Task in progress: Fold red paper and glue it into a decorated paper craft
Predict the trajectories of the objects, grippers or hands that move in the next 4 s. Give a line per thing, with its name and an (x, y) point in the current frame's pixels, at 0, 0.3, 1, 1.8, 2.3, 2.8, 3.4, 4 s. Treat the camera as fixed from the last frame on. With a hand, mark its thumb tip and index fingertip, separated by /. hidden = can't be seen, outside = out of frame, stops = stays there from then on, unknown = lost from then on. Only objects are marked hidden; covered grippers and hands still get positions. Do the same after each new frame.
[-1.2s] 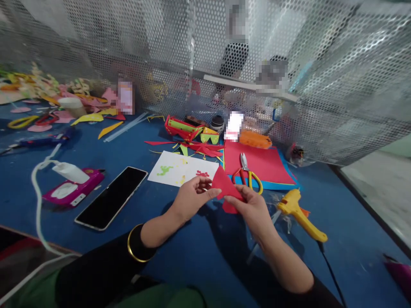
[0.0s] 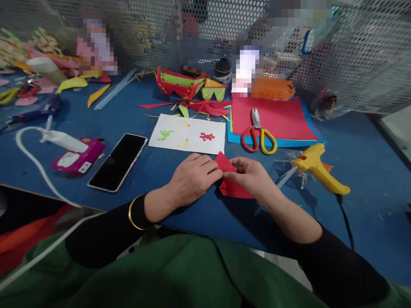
left hand: (219, 174)/(216, 175) (216, 177)/(212, 181) (216, 175)/(214, 180) (214, 176)/(213, 179) (208, 170)/(209, 173) (214, 176)/(212, 178) stops
right hand: (220, 173)/(224, 167) (233, 170)/(233, 162) (225, 177)/(221, 179) (225, 176)/(223, 180) stops

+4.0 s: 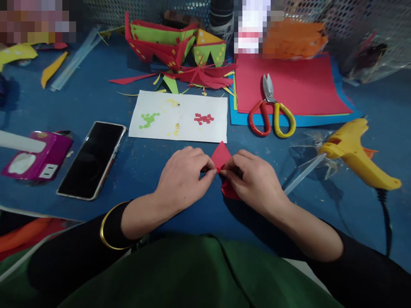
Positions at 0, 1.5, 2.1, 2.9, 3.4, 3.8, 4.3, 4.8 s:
folded red paper cutout: (224, 168) (229, 172) (223, 170) (259, 27) (251, 51) (264, 58) (261, 64) (256, 53)
left hand: (212, 169)/(211, 174) (217, 190)/(217, 173) (216, 162)/(206, 155) (221, 35)/(207, 42) (235, 64)/(221, 62) (249, 69)/(234, 70) (251, 85)/(248, 109) (240, 72)/(240, 91)
right hand: (226, 169)/(229, 175) (233, 155)/(233, 156) (226, 157)/(225, 158) unknown

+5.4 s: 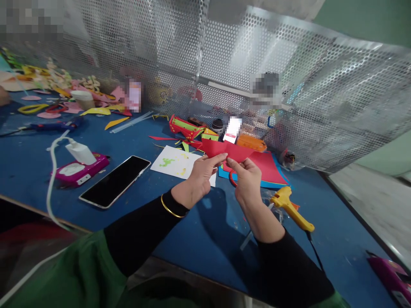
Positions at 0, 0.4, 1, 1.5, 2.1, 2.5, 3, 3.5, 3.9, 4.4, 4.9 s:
folded red paper cutout: (227, 151) (227, 151) (226, 151) (225, 153) (222, 152) (223, 153) (227, 154) (227, 154) (220, 156) (223, 160) (222, 159)
yellow hot glue gun: (288, 205) (288, 205) (288, 205) (288, 205) (288, 205) (288, 205) (288, 205) (288, 205) (288, 205) (285, 200) (290, 197)
left hand: (228, 154)/(222, 155) (225, 153)/(218, 156) (228, 153)/(221, 155) (227, 154)/(221, 158) (224, 154)/(218, 159) (226, 153)/(218, 158) (229, 154)/(222, 160) (230, 152)/(226, 160) (226, 159)/(221, 164) (228, 162)/(224, 168) (225, 162)/(224, 168)
right hand: (228, 158)/(233, 161) (227, 158)/(232, 161) (225, 159)/(231, 165) (224, 161)/(230, 163) (221, 162)/(234, 170) (221, 163)/(234, 170) (228, 161)/(233, 164) (231, 161)/(237, 165) (254, 162)/(255, 161) (291, 209)/(291, 205) (294, 209)/(295, 197)

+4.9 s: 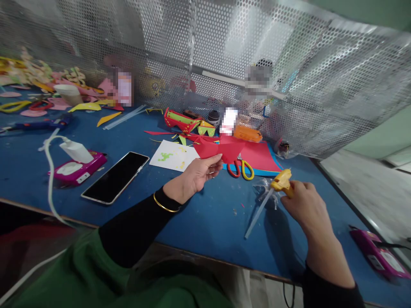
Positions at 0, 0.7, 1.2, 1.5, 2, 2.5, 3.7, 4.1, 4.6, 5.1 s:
yellow hot glue gun: (284, 183) (264, 170) (260, 175) (260, 174) (261, 176) (260, 177) stops
right hand: (287, 194)/(288, 182) (266, 174)/(253, 175) (257, 179)/(246, 186) (257, 179)/(247, 184) (257, 180)/(247, 187) (255, 183)/(247, 191) (252, 186)/(249, 191) (251, 188)/(248, 194) stops

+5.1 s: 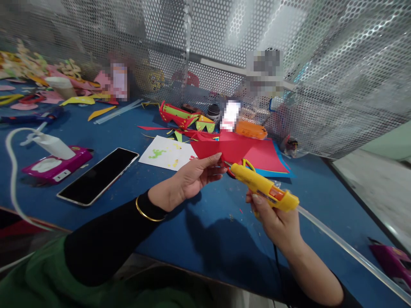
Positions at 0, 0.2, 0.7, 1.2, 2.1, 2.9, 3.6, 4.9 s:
folded red paper cutout: (222, 150) (221, 150) (217, 152) (215, 153) (221, 154) (226, 164) (226, 165) (223, 161)
yellow hot glue gun: (261, 185) (266, 186) (261, 185) hidden hidden (289, 196) stops
left hand: (224, 153)/(221, 158) (221, 154)/(219, 158) (220, 153)/(220, 158) (218, 154)/(216, 159) (223, 158)/(222, 162) (231, 168)/(229, 172) (232, 171)/(228, 174) (231, 167)/(224, 168)

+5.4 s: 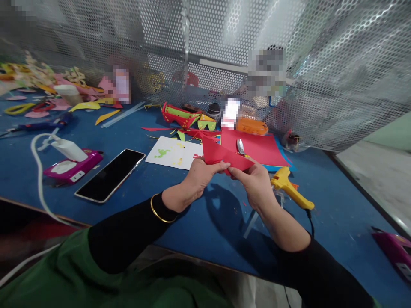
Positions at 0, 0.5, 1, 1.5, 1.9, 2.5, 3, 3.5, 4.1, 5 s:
folded red paper cutout: (226, 157) (227, 158) (226, 159) (228, 160) (229, 161) (233, 167) (226, 176) (227, 171) (231, 166) (230, 166)
yellow hot glue gun: (288, 186) (288, 186) (288, 186) (288, 186) (288, 186) (288, 186) (288, 186) (288, 186) (282, 178) (331, 176)
left hand: (236, 165)/(226, 164) (231, 163)/(225, 165) (235, 167)/(226, 172) (233, 158)/(229, 174) (233, 166)/(228, 174) (233, 164)/(228, 169) (230, 165)/(224, 171) (230, 169)/(224, 168) (225, 165)/(223, 161) (225, 164)/(226, 161)
right hand: (228, 166)/(231, 164) (230, 164)/(234, 159) (231, 163)/(236, 158) (236, 161)/(238, 158) (235, 162)/(236, 159) (235, 161)/(237, 161) (232, 160)/(234, 160) (236, 159)/(239, 159) (273, 176)/(280, 170) (305, 177)/(305, 175)

